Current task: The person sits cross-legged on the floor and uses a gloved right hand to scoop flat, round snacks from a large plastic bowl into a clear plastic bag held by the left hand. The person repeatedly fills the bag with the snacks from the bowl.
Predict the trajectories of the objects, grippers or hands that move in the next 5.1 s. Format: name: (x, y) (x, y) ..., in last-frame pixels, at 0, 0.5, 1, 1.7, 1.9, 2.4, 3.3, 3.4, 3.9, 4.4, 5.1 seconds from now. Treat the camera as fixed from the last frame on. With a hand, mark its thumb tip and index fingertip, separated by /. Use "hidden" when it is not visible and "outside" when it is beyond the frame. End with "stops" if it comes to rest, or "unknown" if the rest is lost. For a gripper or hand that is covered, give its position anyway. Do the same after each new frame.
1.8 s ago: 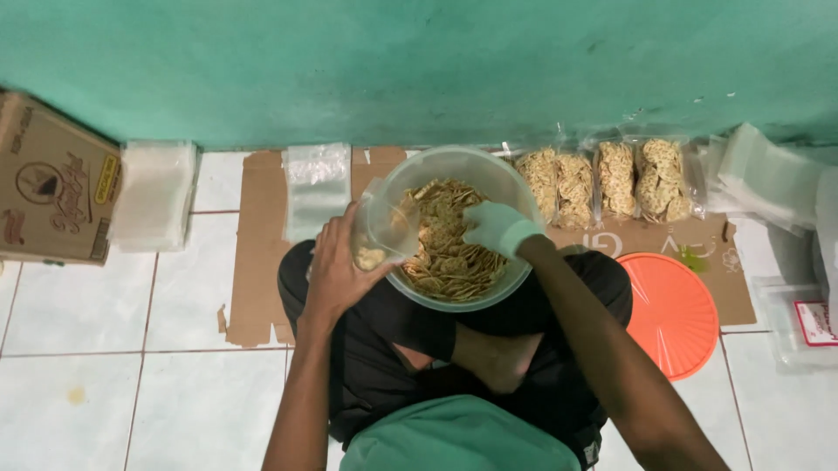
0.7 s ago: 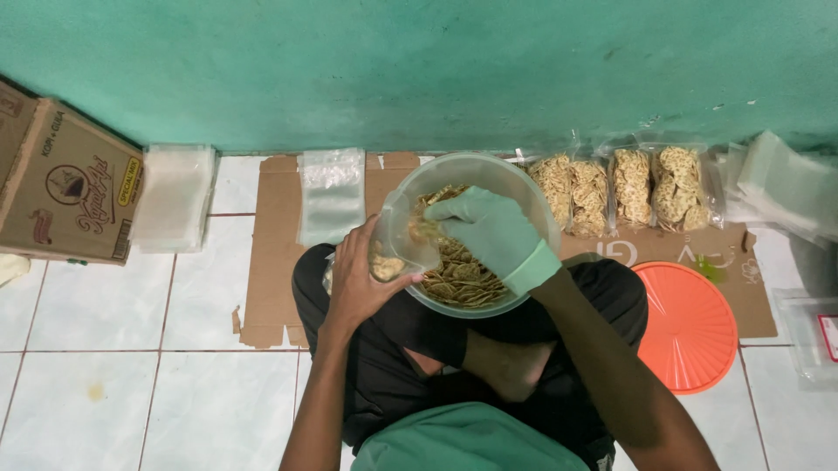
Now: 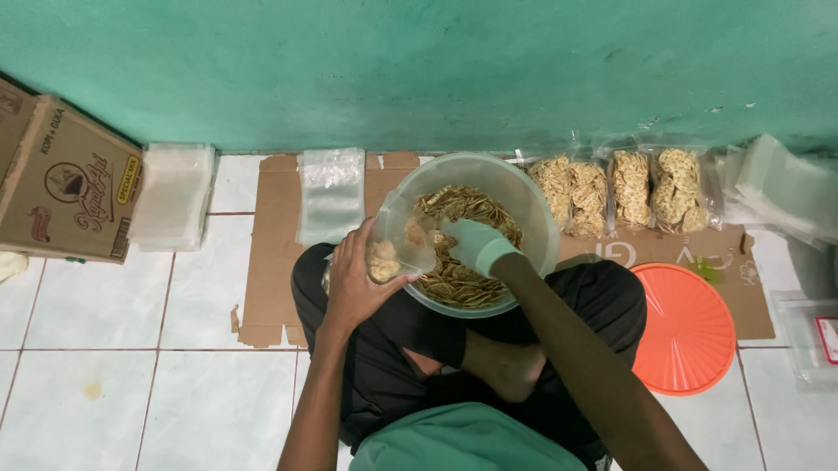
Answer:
right hand: (452, 248)/(442, 222) (434, 250)/(442, 239) (457, 217)/(462, 199) (449, 204)/(441, 196) (462, 252)/(459, 239) (466, 246)/(466, 240) (448, 229)/(446, 205) (435, 235)/(432, 213) (483, 266)/(472, 239) (472, 271)/(478, 252) (521, 234)/(510, 217)

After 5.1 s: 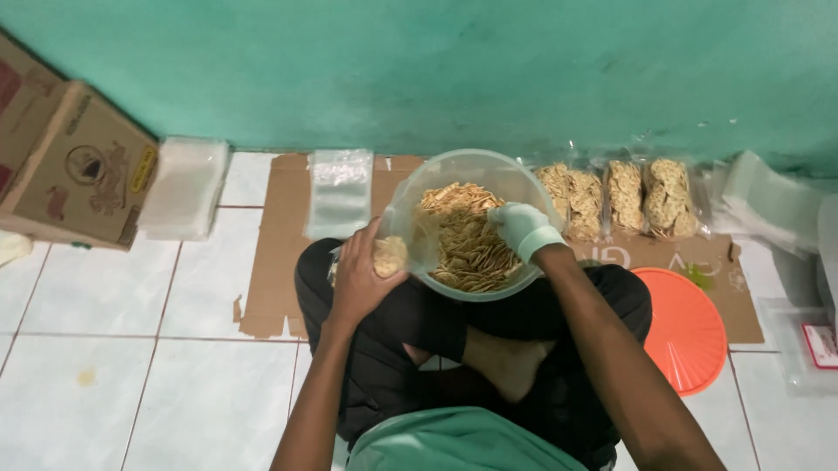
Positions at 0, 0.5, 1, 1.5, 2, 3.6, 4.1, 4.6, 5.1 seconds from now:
left hand: (409, 275)/(381, 218) (407, 276)/(377, 220) (410, 280)/(378, 222) (414, 279)/(384, 218) (413, 277)/(386, 216) (417, 281)/(384, 202) (419, 272)/(391, 204) (411, 277)/(383, 215) (408, 280)/(380, 219)
right hand: (515, 236)/(504, 221) (491, 262)/(502, 251) (483, 261)/(496, 260) (486, 244)/(480, 228) (484, 242)/(485, 227) (466, 211)/(467, 199) (429, 247)/(422, 241) (481, 220)/(460, 203) (461, 229)/(463, 217)

